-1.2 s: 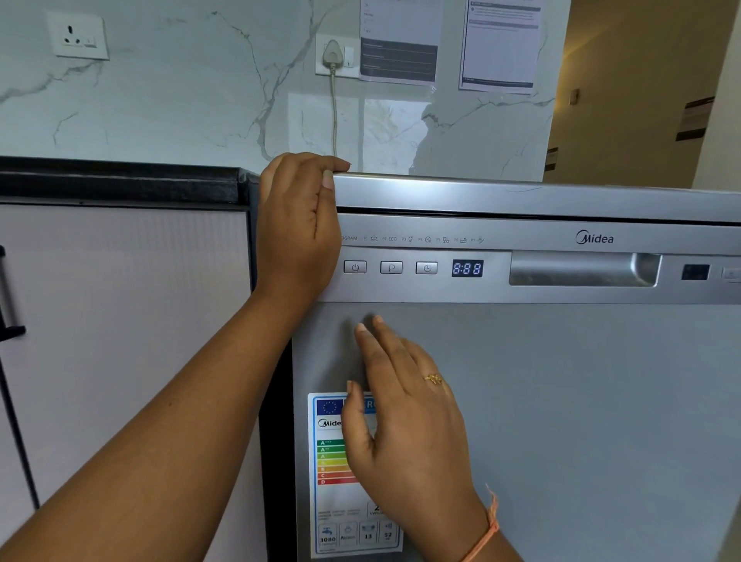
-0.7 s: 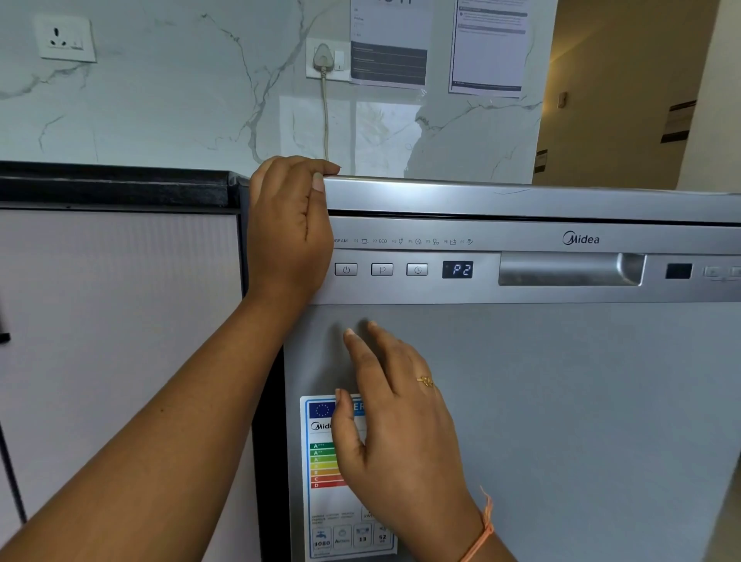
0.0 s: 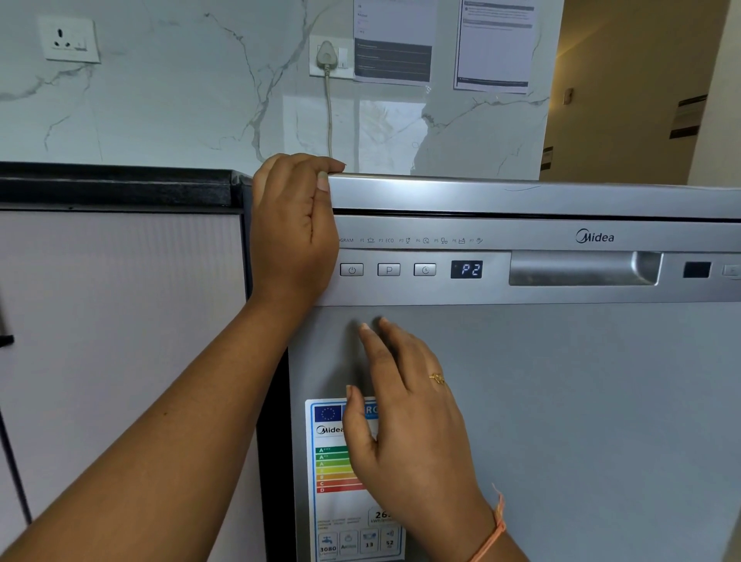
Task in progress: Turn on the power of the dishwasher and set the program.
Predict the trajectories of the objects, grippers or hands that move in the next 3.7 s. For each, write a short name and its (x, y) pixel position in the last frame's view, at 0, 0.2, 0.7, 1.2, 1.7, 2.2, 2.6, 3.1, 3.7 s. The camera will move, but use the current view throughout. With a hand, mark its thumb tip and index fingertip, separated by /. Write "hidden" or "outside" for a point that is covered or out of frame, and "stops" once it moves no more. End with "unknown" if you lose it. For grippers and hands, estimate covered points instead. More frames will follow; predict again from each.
left hand: (311, 174)/(333, 168) (311, 174)/(332, 168) (311, 174)/(332, 168) (311, 173)/(332, 167) (312, 174)/(332, 168) (323, 174)/(337, 155) (328, 175)/(339, 165) (326, 168)/(336, 168) (329, 177)/(334, 172)
right hand: (351, 388)/(363, 322) (354, 387)/(366, 320) (350, 392)/(363, 324) (374, 396)/(385, 330) (450, 372)/(454, 319) (494, 256)/(518, 197) (468, 195)/(479, 170) (466, 196)/(482, 172) (484, 185)/(484, 176)

